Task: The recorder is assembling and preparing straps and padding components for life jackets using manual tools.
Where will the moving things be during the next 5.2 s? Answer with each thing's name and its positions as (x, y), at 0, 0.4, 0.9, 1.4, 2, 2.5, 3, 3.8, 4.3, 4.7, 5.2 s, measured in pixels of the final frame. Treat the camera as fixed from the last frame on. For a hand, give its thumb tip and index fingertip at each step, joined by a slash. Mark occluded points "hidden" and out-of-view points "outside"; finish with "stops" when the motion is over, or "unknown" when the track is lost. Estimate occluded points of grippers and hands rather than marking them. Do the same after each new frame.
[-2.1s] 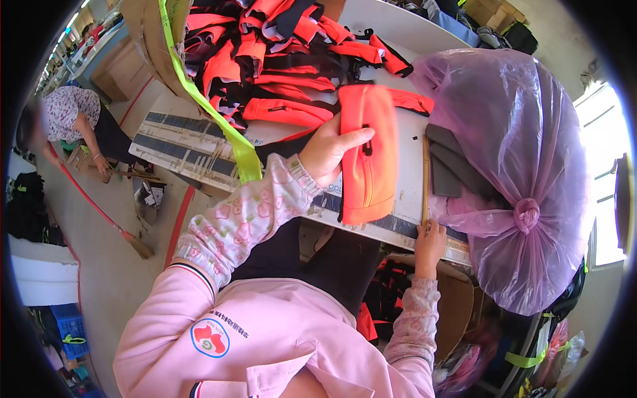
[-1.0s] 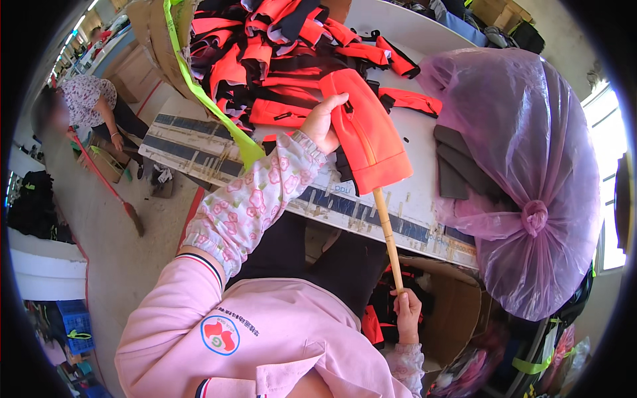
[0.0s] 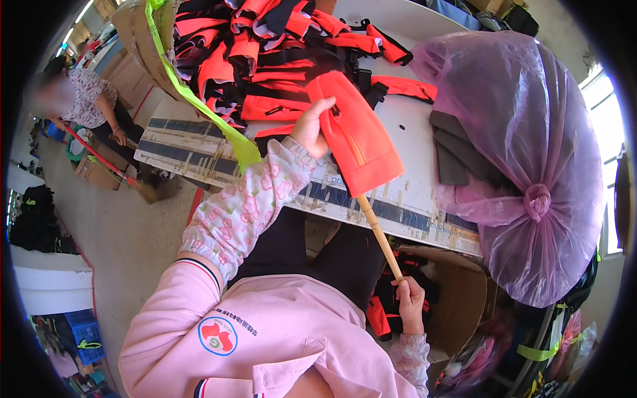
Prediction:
orange and black zippered pouch with strap: (355, 134) (370, 169) (378, 172) (378, 165) (380, 184) (447, 279) (404, 280) stops
flat bamboo stick: (378, 234) (381, 241) (379, 242) (406, 249) (395, 256) (514, 304) (428, 185) (426, 175) stops
orange and black zippered pouch with strap: (275, 136) (275, 136) (275, 136) (275, 136) (275, 136) (275, 136) (326, 140) (357, 183) (343, 182) (338, 181) (335, 191)
left hand: (334, 99)/(344, 98) (373, 146)/(373, 137) (380, 159)/(378, 151) (372, 149)/(376, 136) (383, 180)/(386, 166) (425, 292)/(434, 273) (296, 159)/(292, 143) (320, 203)/(330, 198) (331, 209)/(330, 203) (338, 190)/(337, 188) (341, 204)/(346, 199)
right hand: (404, 280)/(395, 286) (391, 266)/(382, 272) (381, 248)/(372, 255) (416, 293)/(405, 301) (405, 260)/(391, 272) (488, 332)/(472, 331) (449, 237)/(451, 237) (364, 223)/(362, 208) (350, 218)/(350, 205) (366, 184)/(366, 174) (363, 212)/(361, 197)

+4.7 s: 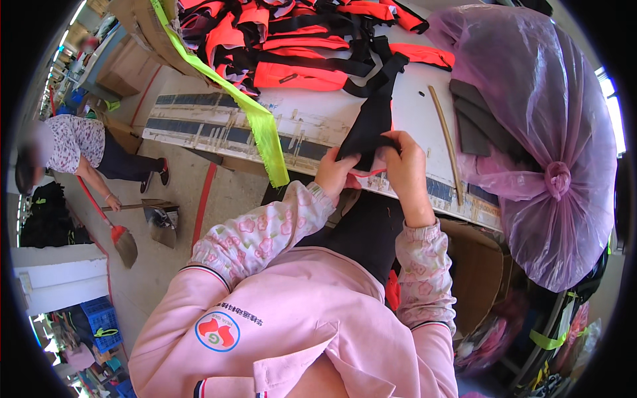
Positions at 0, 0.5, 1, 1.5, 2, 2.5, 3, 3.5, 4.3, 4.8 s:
flat bamboo stick: (448, 143) (448, 143) (448, 143) (448, 143) (448, 143) (448, 143) (448, 143) (448, 138) (397, 261) (395, 234)
orange and black zippered pouch with strap: (368, 135) (367, 147) (370, 163) (369, 159) (364, 155) (372, 159) (373, 163) (375, 165) stops
left hand: (358, 156)/(356, 155) (361, 171)/(365, 166) (358, 188)/(365, 195) (364, 197)/(367, 190) (358, 199)/(363, 193) (366, 196)/(375, 197) (370, 194)/(376, 193) (371, 194)/(384, 201) (373, 197)/(383, 203) (373, 208)/(382, 209)
right hand: (388, 149)/(387, 139) (385, 179)/(383, 163) (378, 209)/(376, 189) (384, 196)/(383, 166) (375, 193)/(366, 159) (379, 210)/(385, 176) (355, 162)/(378, 134) (458, 187)/(462, 174) (423, 308)/(414, 317) (402, 254)/(399, 268)

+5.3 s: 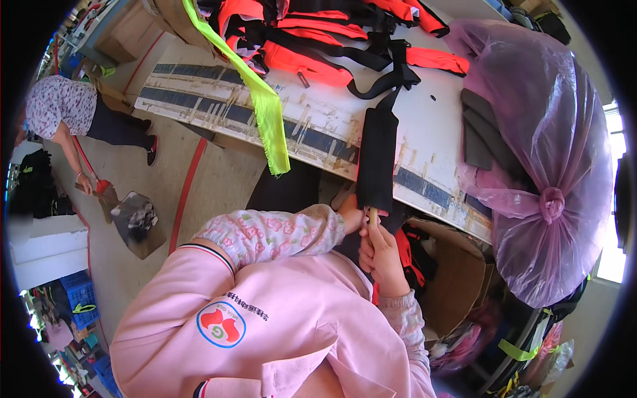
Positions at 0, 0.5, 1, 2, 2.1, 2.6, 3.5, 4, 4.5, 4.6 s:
flat bamboo stick: (373, 215) (384, 222) (378, 216) (384, 211) (418, 224) (448, 159) stops
orange and black zippered pouch with strap: (377, 159) (384, 157) (383, 158) (376, 110) (379, 116) (382, 144) (392, 137) (393, 150) (383, 160) (382, 157)
dark gray foam pad: (477, 146) (477, 146) (477, 146) (477, 146) (477, 146) (477, 146) (426, 220) hidden hidden hidden
left hand: (375, 205)/(382, 209) (379, 198)/(384, 207) (373, 195)/(381, 204) (375, 148)/(384, 155) (375, 154)/(382, 160) (377, 183)/(386, 190) (386, 168)/(392, 180) (388, 195)/(395, 198) (374, 206)/(377, 200) (375, 207)/(379, 205)
right hand: (376, 227)/(366, 238) (380, 252)/(369, 259) (370, 231)/(360, 238) (397, 261)/(396, 260) (415, 260)/(416, 257) (483, 172)/(486, 152) (453, 263)/(454, 240) (385, 213)/(388, 212) (363, 214)/(364, 219) (366, 204)/(367, 209)

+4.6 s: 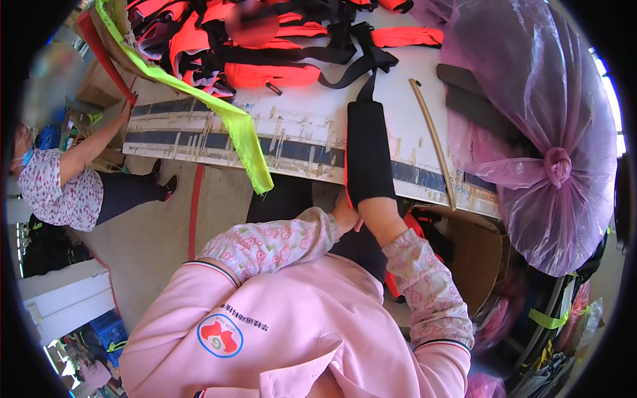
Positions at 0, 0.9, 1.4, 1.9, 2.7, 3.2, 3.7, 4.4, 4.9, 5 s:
orange and black zippered pouch with strap: (368, 152) (382, 141) (376, 139) (363, 140) (353, 150) (352, 144) (410, 153) (397, 175) (379, 146) (376, 136)
left hand: (371, 204)/(375, 202) (372, 192)/(372, 202) (369, 185)/(379, 198) (355, 192)/(359, 195) (346, 192)/(346, 201) (343, 190)/(344, 202) (360, 159)/(379, 173) (397, 165)/(401, 152) (360, 109)/(370, 107) (351, 97)/(361, 95)
right hand: (361, 203)/(363, 208) (337, 200)/(349, 195) (367, 207)/(364, 191) (358, 197)/(353, 170) (344, 137)/(369, 107) (343, 193)/(352, 160) (421, 201)/(424, 183) (389, 225)/(387, 210) (455, 188)/(458, 187) (457, 193)/(459, 190)

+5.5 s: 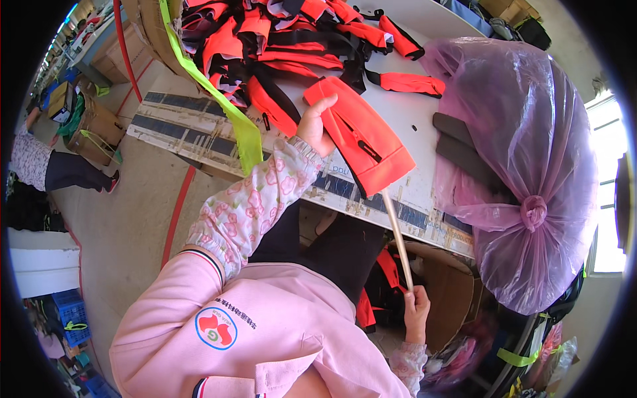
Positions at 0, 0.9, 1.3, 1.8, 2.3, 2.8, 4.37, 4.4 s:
flat bamboo stick: (398, 239) (375, 260) (386, 271) (527, 310) (424, 180) stops
orange and black zippered pouch with strap: (359, 136) (375, 195) (391, 203) (442, 307) (399, 276) stops
orange and black zippered pouch with strap: (273, 104) (273, 104) (273, 104) (273, 104) (282, 114) (384, 169) (348, 177) (348, 177)
left hand: (334, 96)/(343, 96) (381, 171)/(386, 166) (396, 181)/(399, 171) (407, 306)/(418, 291) (283, 126)/(296, 112) (375, 129)/(384, 138) (327, 213)/(329, 201) (327, 213)/(329, 203)
right hand: (407, 291)/(410, 295) (376, 263)/(371, 281) (386, 276)/(379, 291) (482, 330)/(470, 329) (436, 231)/(439, 233) (378, 212)/(379, 190) (348, 216)/(359, 195) (347, 216)/(358, 196)

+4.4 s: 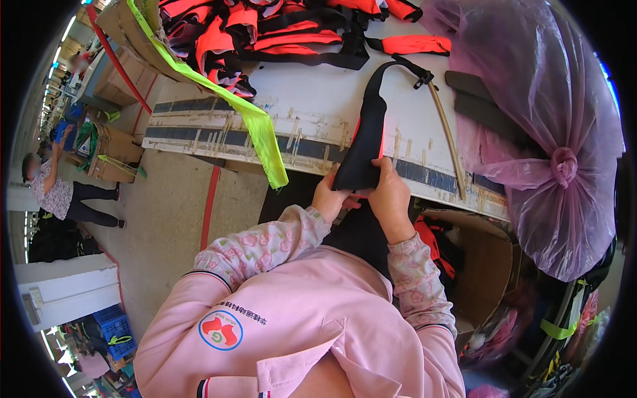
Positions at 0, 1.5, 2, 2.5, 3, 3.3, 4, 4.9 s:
orange and black zippered pouch with strap: (364, 146) (362, 149) (360, 148) (357, 151) (363, 165) (360, 162) (363, 156) (376, 154)
left hand: (351, 188)/(352, 177) (359, 185)/(366, 185) (359, 189)/(365, 184) (361, 184)/(372, 186) (369, 188)/(381, 189) stops
right hand: (372, 188)/(380, 165) (372, 195)/(379, 167) (339, 148)/(361, 116) (342, 149)/(362, 118) (362, 154)/(370, 122) (362, 152)/(372, 120) (373, 150)/(377, 124) (466, 178)/(469, 174)

